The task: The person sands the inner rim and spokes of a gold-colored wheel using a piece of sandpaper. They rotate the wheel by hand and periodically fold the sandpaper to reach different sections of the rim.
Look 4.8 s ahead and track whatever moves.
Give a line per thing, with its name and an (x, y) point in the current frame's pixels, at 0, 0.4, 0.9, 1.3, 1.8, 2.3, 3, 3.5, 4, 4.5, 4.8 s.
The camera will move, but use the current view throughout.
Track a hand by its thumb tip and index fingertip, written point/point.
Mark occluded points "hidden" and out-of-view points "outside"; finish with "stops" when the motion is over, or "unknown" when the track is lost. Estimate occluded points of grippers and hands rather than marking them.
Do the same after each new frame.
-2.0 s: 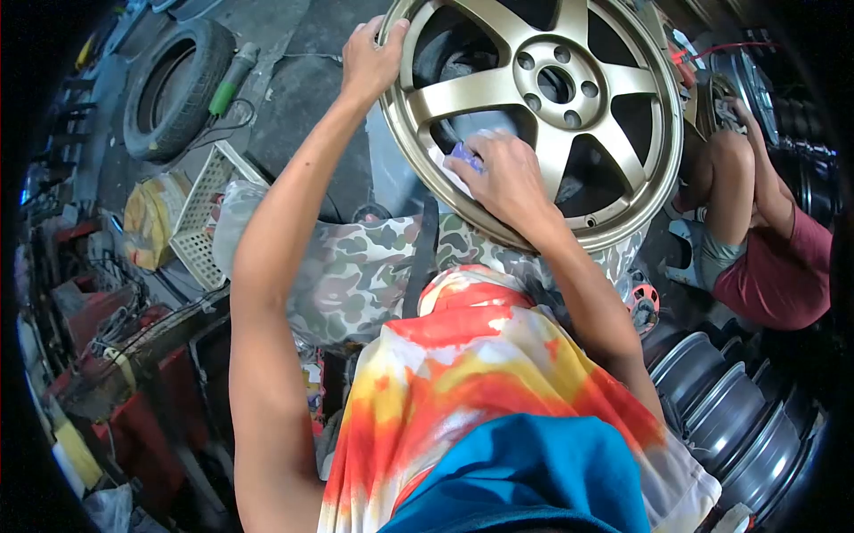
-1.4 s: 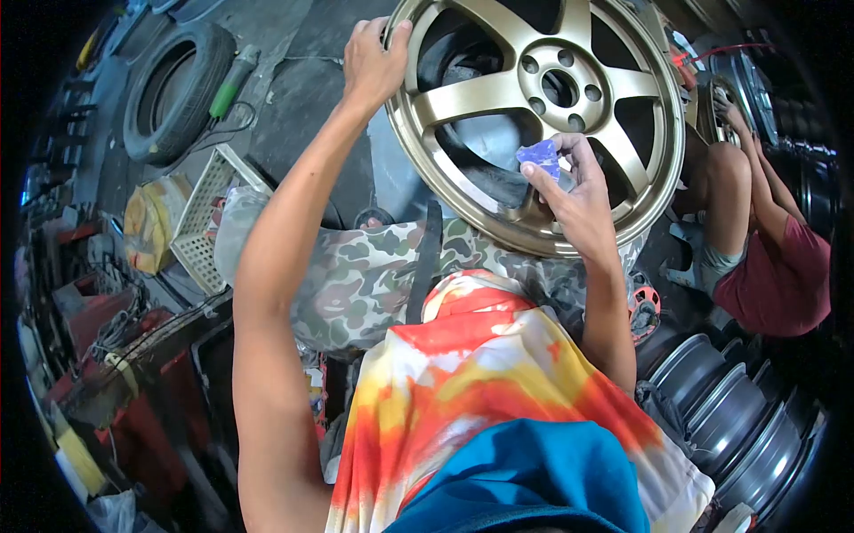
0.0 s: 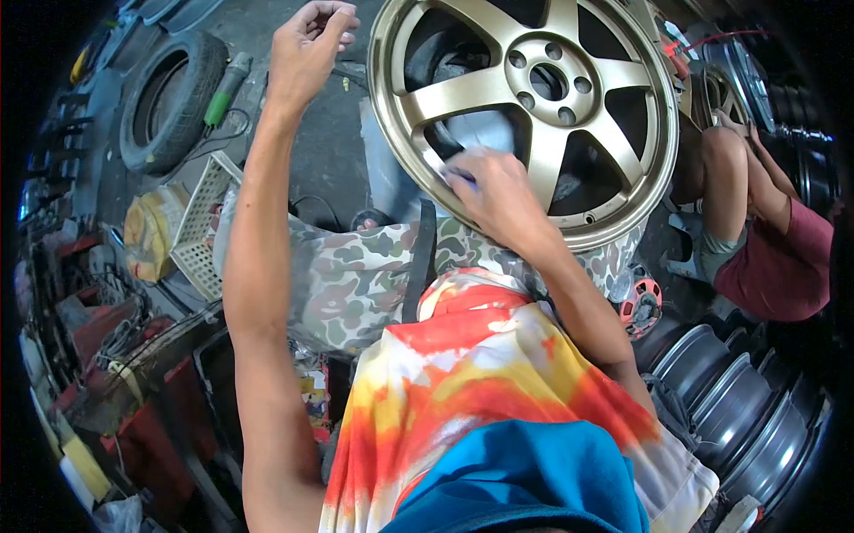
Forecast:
purple sandpaper piece: (460, 177) (439, 163) (459, 181) (486, 201) (460, 180) (485, 202) (480, 197) (434, 160) (514, 131) (542, 144) (534, 143)
left hand: (347, 8)/(351, 13) (342, 12)/(346, 17) (333, 19)/(337, 24) (330, 22)/(331, 29) (335, 24)/(334, 32) (328, 25)/(328, 31) (327, 21)/(330, 22) (344, 17)/(348, 18) (330, 17)/(334, 17) (345, 21)/(341, 31) (413, 63)/(412, 63)
right hand: (455, 176)/(454, 168) (452, 172)/(447, 164) (459, 177)/(454, 167) (481, 191)/(474, 181) (472, 183)/(469, 179) (485, 192)/(478, 182) (480, 186)/(474, 180) (454, 163)/(447, 165) (491, 123)/(490, 114) (536, 127)/(539, 133) (519, 127)/(521, 129)

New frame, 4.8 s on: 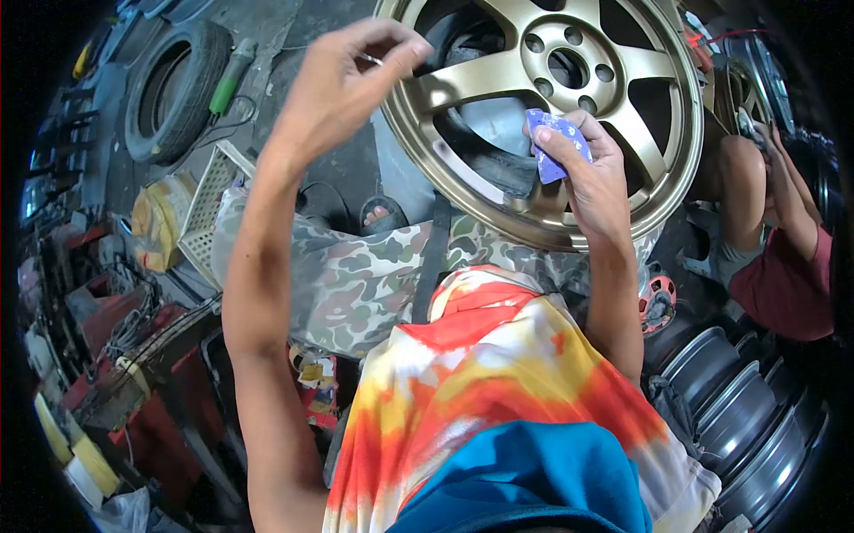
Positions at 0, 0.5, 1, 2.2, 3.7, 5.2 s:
purple sandpaper piece: (556, 144) (552, 140) (488, 180) (463, 177) (463, 179) (495, 180)
left hand: (419, 53)/(419, 51) (519, 264)/(497, 218) (376, 33)/(367, 28) (390, 8)/(381, 6) (392, 18)/(379, 7) (394, 15)/(385, 7)
right hand: (540, 126)/(542, 127) (555, 124)/(542, 121) (492, 180)/(487, 161) (468, 173)/(457, 161) (468, 173)/(458, 159) (492, 174)/(489, 167)

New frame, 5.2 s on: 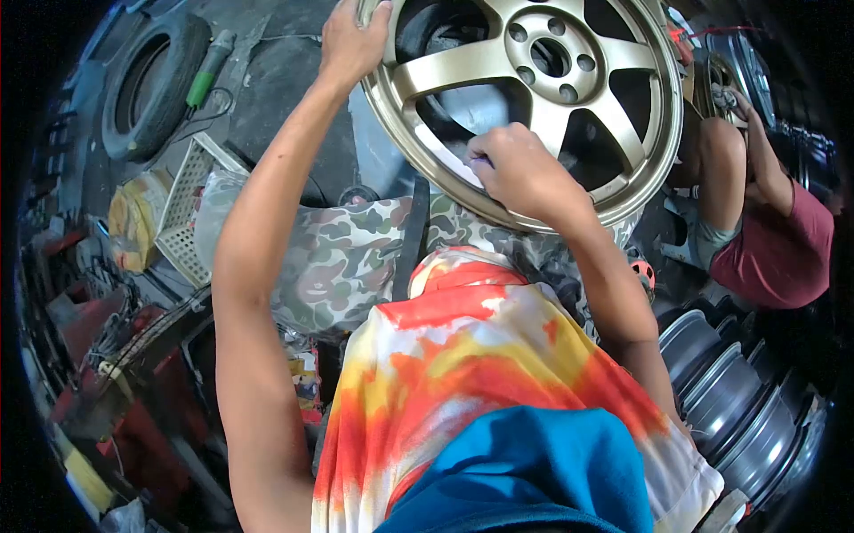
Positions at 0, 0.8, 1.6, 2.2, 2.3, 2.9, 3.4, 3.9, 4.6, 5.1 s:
purple sandpaper piece: (478, 160) (496, 123) (489, 101) (496, 103) (482, 112) (448, 138) (455, 151) (445, 142) stops
left hand: (381, 2)/outside outside (475, 78)/(484, 72) (479, 84)/(492, 63) (458, 53)/(467, 34) outside outside stops
right hand: (475, 153)/(471, 147) (495, 120)/(499, 122) (508, 99)/(498, 87) (496, 98)/(497, 87) (486, 109)/(487, 100) (443, 135)/(451, 133) (444, 141)/(454, 140) (435, 136)/(445, 131) stops

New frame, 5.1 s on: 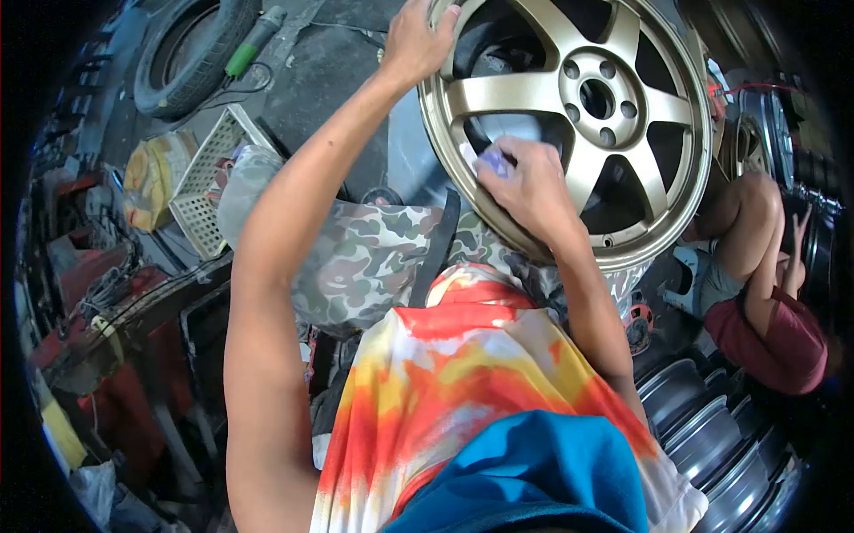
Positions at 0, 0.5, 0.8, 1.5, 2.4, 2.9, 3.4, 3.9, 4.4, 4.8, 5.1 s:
purple sandpaper piece: (495, 163) (493, 161) (491, 155) (511, 168) (496, 163) (496, 170) (488, 152) (485, 144) (490, 147) (493, 160) (492, 158)
right hand: (482, 158)/(491, 155) (479, 156)/(489, 151) (479, 154)/(491, 149) (501, 160)/(507, 159) (480, 157)/(492, 156) (481, 158)/(491, 158) (482, 151)/(493, 153) (473, 142)/(492, 147) (478, 149)/(493, 148) stops

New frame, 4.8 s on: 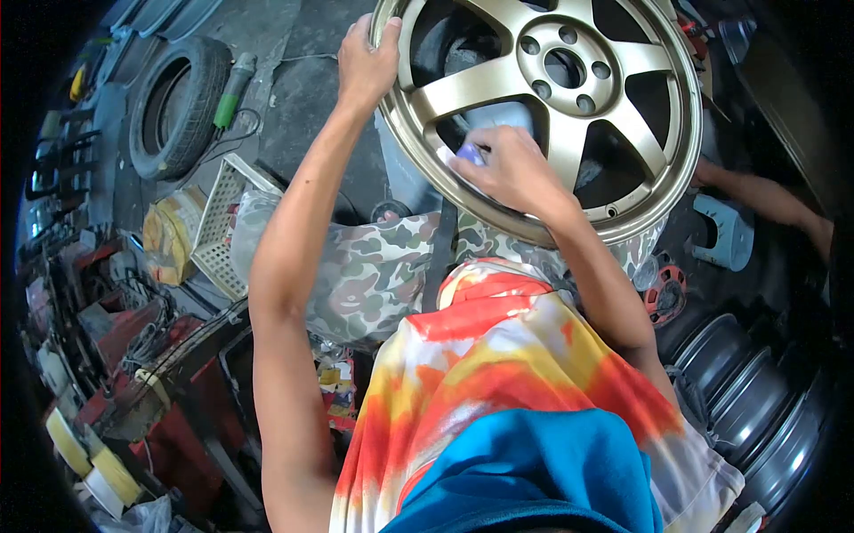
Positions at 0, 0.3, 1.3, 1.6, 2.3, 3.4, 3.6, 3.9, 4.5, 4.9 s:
purple sandpaper piece: (471, 156) (469, 155) (549, 135) (553, 140) (522, 123) (514, 125) (493, 157) (484, 182) (447, 157) (461, 171)
left hand: (397, 15)/(387, 13) (391, 19)/(386, 15) (391, 16)/(385, 14) (391, 15)/(383, 11) (508, 109)/(502, 106) (503, 115)/(507, 105) (434, 43)/(441, 40) (351, 6)/(362, 7) (376, 4)/(372, 7) (382, 8)/outside
right hand: (450, 152)/(472, 148) (453, 152)/(470, 152) (529, 130)/(541, 123) (531, 144)/(540, 118) (515, 140)/(514, 114) (524, 120)/(522, 104) (500, 164)/(498, 147) (490, 177)/(485, 161) (457, 162)/(452, 148) (469, 172)/(461, 157)

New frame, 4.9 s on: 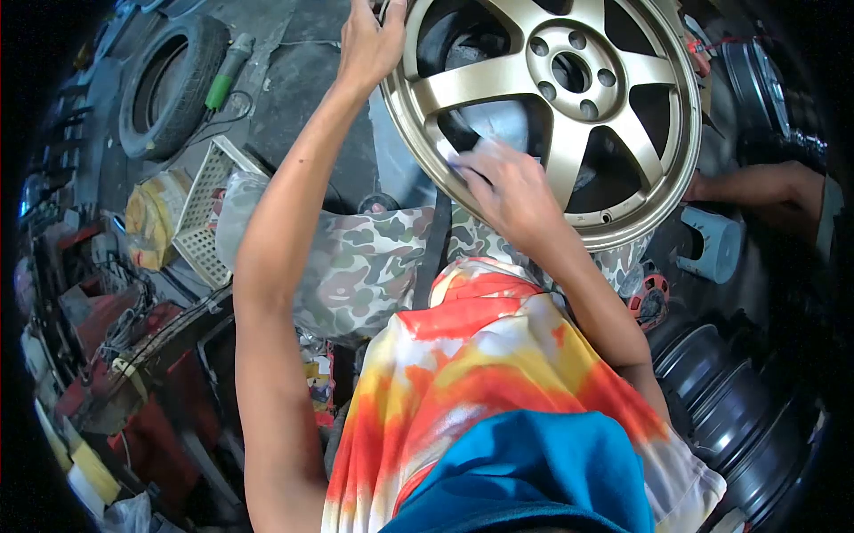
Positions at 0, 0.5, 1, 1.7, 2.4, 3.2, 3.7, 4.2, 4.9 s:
purple sandpaper piece: (463, 167) (465, 168) (463, 164) (468, 174) (496, 158) (474, 149) (475, 160) (465, 148) (469, 144)
right hand: (471, 168)/(464, 153) (474, 171)/(464, 156) (468, 164)/(461, 149) (473, 177)/(466, 160) (496, 154)/(493, 146) (457, 146)/(472, 145) stops

